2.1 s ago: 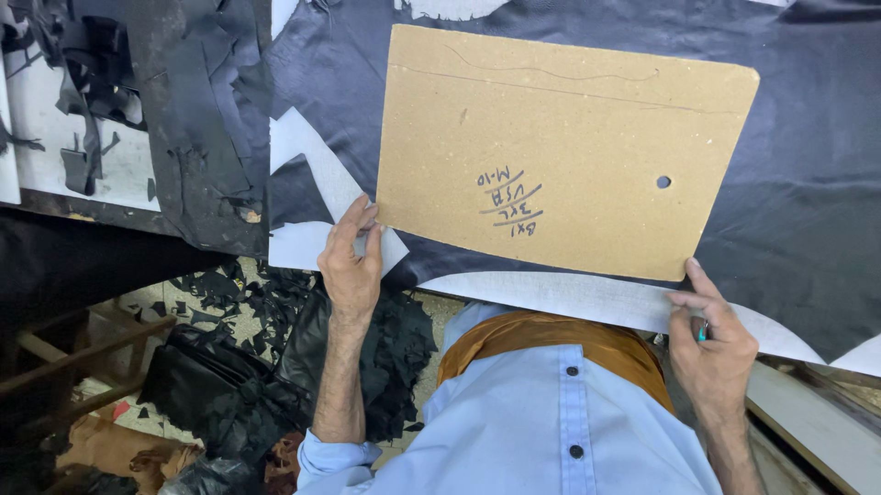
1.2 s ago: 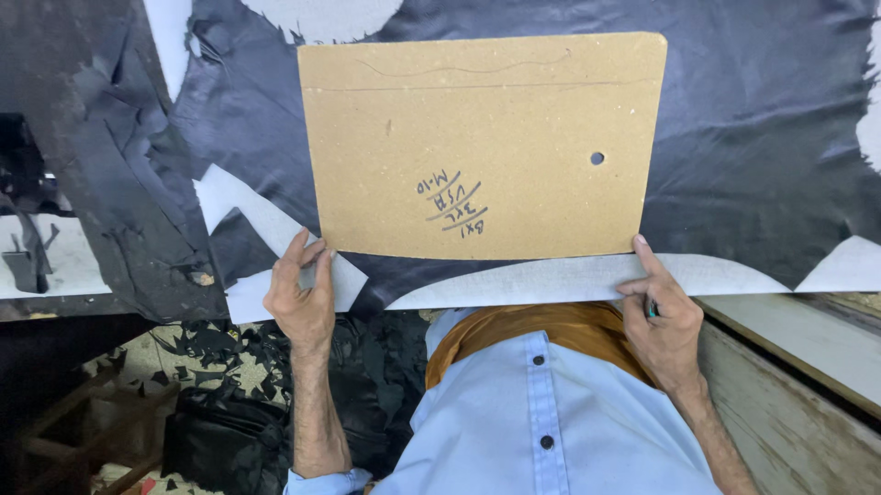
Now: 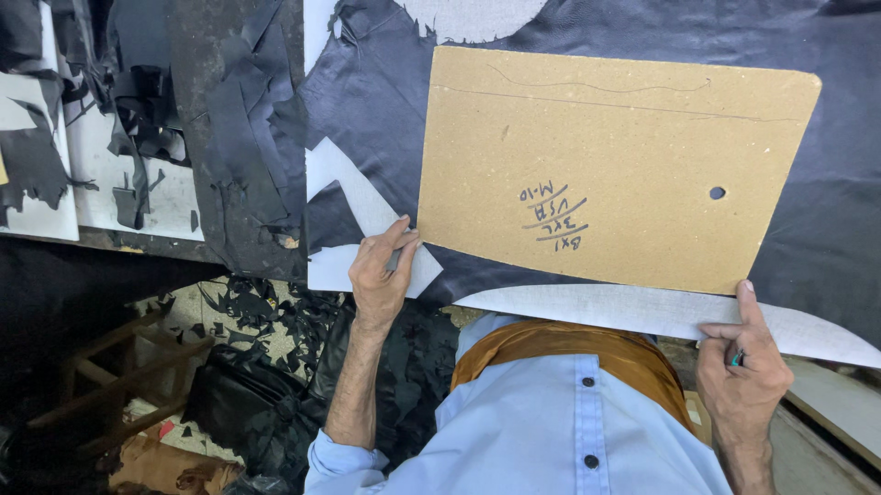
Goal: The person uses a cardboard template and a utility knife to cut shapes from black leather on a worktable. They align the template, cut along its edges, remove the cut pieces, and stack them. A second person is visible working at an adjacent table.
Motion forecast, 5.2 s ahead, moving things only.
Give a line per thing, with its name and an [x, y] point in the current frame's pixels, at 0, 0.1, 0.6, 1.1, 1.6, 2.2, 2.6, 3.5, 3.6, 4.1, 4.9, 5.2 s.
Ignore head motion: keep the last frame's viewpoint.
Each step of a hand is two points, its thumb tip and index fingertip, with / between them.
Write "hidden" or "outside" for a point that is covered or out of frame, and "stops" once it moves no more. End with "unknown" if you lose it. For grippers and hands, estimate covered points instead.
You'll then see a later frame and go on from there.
teal utility knife: [736, 359] [736, 359] [742, 357] [748, 359] [750, 363] [752, 367] [740, 372] [725, 372] [725, 372] [730, 366] [849, 296] [818, 196]
left hand: [416, 242]/[406, 219] [416, 242]/[406, 218] [419, 241]/[411, 220] [423, 246]/[415, 226] [423, 246]/[416, 229] [396, 236]/[379, 211] [423, 250]/[407, 220] [411, 250]/[405, 228] [412, 251]/[406, 231] [412, 247]/[408, 227] [705, 270]/[695, 193] [696, 268]/[723, 144]
right hand: [717, 333]/[737, 294] [718, 333]/[732, 303] [725, 335]/[721, 340] [731, 336]/[724, 333] [732, 336]/[726, 343] [739, 343]/[728, 336] [732, 347]/[738, 321] [716, 344]/[714, 348] [717, 344]/[714, 346] [724, 340]/[727, 327] [831, 303]/[856, 281] [803, 188]/[829, 167]

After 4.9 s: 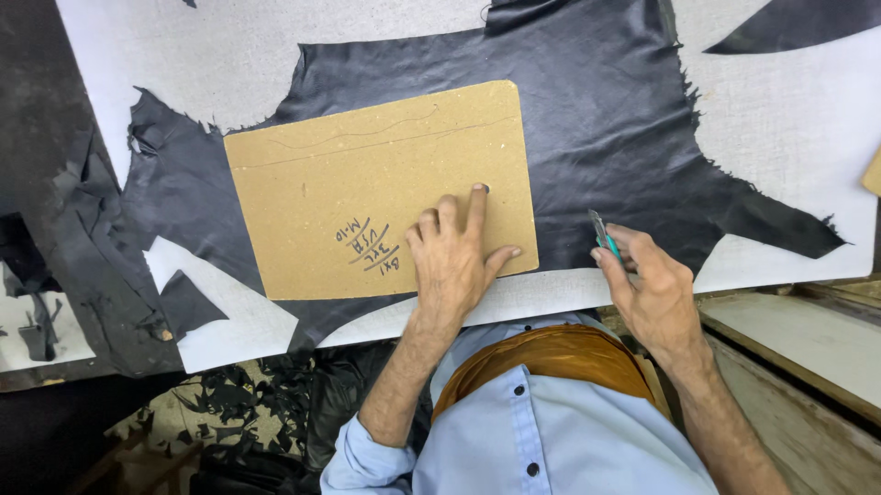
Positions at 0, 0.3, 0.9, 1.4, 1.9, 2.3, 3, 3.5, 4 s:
teal utility knife: [608, 242] [546, 170] [528, 101] [560, 330] [429, 174] [257, 130] [489, 102] [610, 88] [555, 111]
left hand: [517, 252]/[478, 191] [509, 252]/[483, 147] [518, 263]/[497, 151] [520, 259]/[500, 147] [394, 218]/[322, 164] [398, 224]/[313, 157] [377, 242]/[289, 170] [367, 241]/[283, 170] [372, 231]/[292, 157]
right hand: [598, 253]/[609, 228] [535, 168]/[541, 147] [532, 109]/[535, 90] [556, 343]/[560, 321] [429, 177]/[421, 168] [268, 131]/[254, 123] [449, 123]/[423, 104] [581, 94]/[555, 80] [558, 120]/[550, 108]

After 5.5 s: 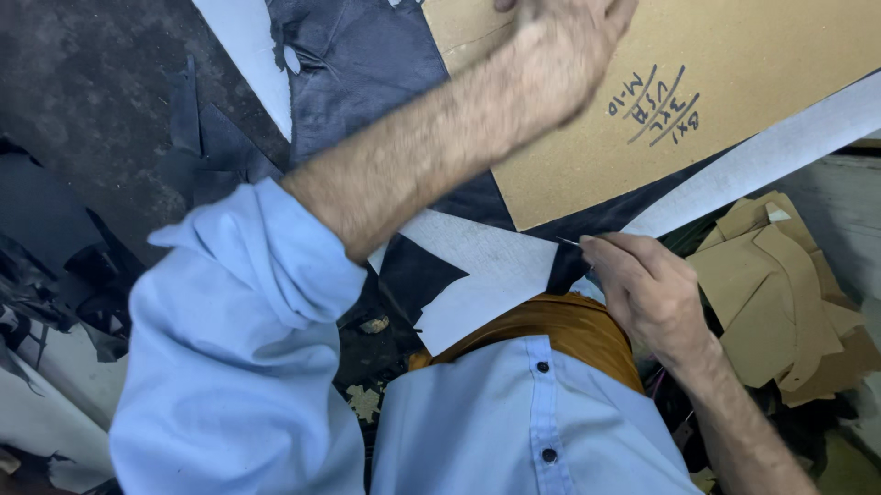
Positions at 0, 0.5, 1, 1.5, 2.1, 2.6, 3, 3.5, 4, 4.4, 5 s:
tan cardboard template: [661, 48] [661, 48] [661, 48] [661, 48] outside outside stops
teal utility knife: [584, 247] [611, 224] outside outside outside outside outside outside outside outside outside
rectangular black leather panel: hidden hidden hidden hidden hidden [640, 29] [670, 10] [592, 25] [474, 75] outside outside
left hand: [551, 125]/[630, 8] [522, 154]/[617, 40] [500, 178]/[587, 73] [494, 183]/[514, 95] [576, 180]/[514, 134] [467, 40]/outside outside/[424, 18] [412, 54]/[388, 91] [337, 165]/[299, 196] [520, 2]/outside outside
right hand: [588, 260]/[589, 243] [553, 256]/[537, 230] [825, 126]/[799, 104] outside outside outside outside outside outside [625, 45]/outside outside

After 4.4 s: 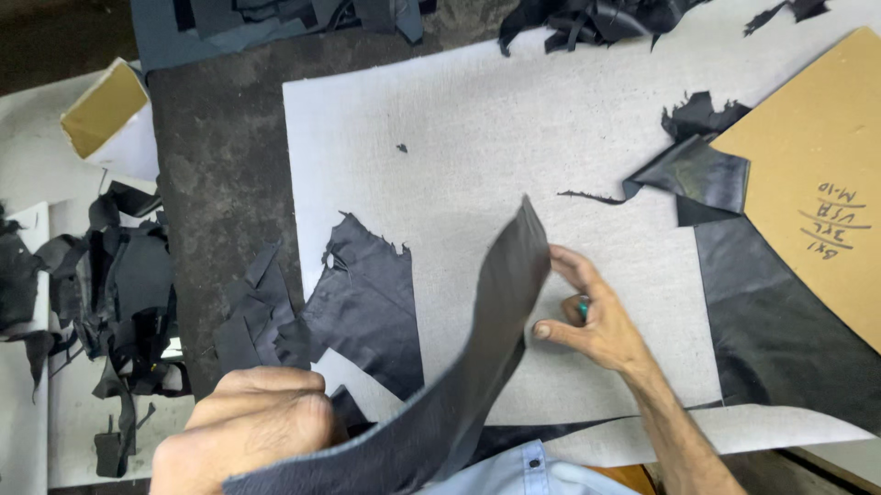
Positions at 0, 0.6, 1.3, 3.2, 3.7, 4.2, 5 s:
teal utility knife: [582, 309] [661, 306] [651, 345] hidden [432, 252] [491, 278] [601, 326]
rectangular black leather panel: [461, 378] [457, 251] [401, 211] hidden hidden hidden hidden
jagged black leather offcut: [365, 302] [365, 302] [365, 302] [365, 302] [358, 318] [429, 297] [563, 256]
long tapered black leather scrap: [530, 433] [530, 433] [530, 433] [530, 433] [530, 433] [530, 433] [516, 295]
left hand: [346, 355]/[339, 330] [346, 185]/[331, 171] [270, 160]/[269, 160] [398, 94]/[385, 46] [482, 490]/[474, 475] [281, 416]/[262, 409] [348, 409]/[336, 408]
right hand: [535, 330]/[548, 256] [620, 289]/[642, 275] [617, 337]/[635, 329] unknown

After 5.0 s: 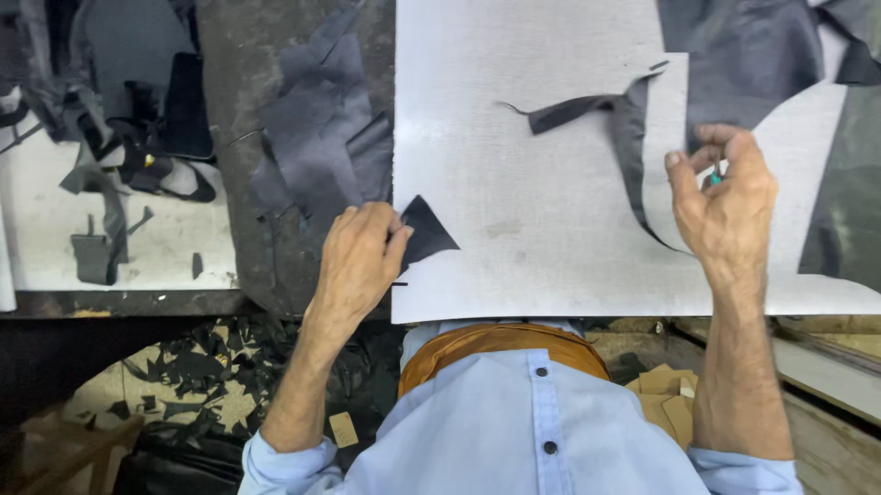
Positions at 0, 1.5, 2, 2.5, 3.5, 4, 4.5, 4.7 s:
teal utility knife: [716, 175] [747, 110] [874, 110] [757, 47] stops
jagged black leather offcut: [750, 62] [697, 65] [846, 99] [772, 120] stops
small triangular black leather scrap: [425, 231] [661, 340] hidden hidden hidden hidden hidden hidden
narrow black leather strip: hidden hidden hidden hidden [422, 211] [494, 185] stops
narrow black leather strip: hidden hidden hidden hidden [285, 134] [285, 134] [289, 139] [286, 154]
left hand: [409, 233]/[397, 230] [632, 366]/[630, 334] outside/[756, 462] outside [404, 231]/[405, 197] [379, 185]/[358, 156] [277, 130]/[262, 131] [285, 144]/[256, 131]
right hand: [673, 163]/[690, 148] [729, 109]/[779, 91] [853, 124]/outside [651, 128]/[670, 93] [482, 216]/[454, 201] [515, 144]/[527, 108] [476, 207]/[481, 184] [465, 218]/[471, 192]

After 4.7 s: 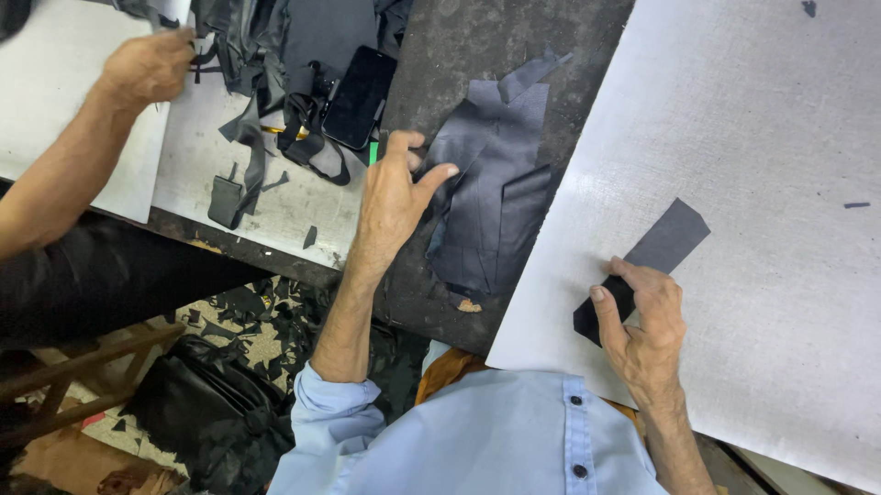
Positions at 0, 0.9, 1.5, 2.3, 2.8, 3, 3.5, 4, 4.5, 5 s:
narrow black leather strip: [440, 172] [644, 278] [645, 272] [645, 272] [645, 272] [645, 272] hidden hidden hidden hidden
narrow black leather strip: [520, 224] [520, 224] [525, 223] [533, 224] [589, 260] [617, 337] [663, 267] [651, 258] stops
wide black leather strip: [489, 176] [489, 176] [489, 176] [489, 176] [489, 176] [489, 176] [489, 176] [504, 176] [525, 274] [688, 153]
left hand: [446, 164]/[423, 144] [586, 334]/[573, 292] [526, 212]/[503, 199] [532, 209]/[517, 186] [544, 279]/[534, 263] [603, 335]/[596, 295] [582, 304]/[563, 278] [499, 190]/[462, 165] [504, 242]/[494, 216] [535, 257]/[521, 227]
right hand: [596, 290]/[612, 268] [672, 249]/[757, 224] [596, 271]/[611, 255] [597, 281]/[612, 261] [607, 309]/[595, 275] [627, 302]/[629, 272] [674, 246]/[746, 217] [624, 271]/[644, 250] [608, 297]/[588, 274] [720, 147]/[752, 114]

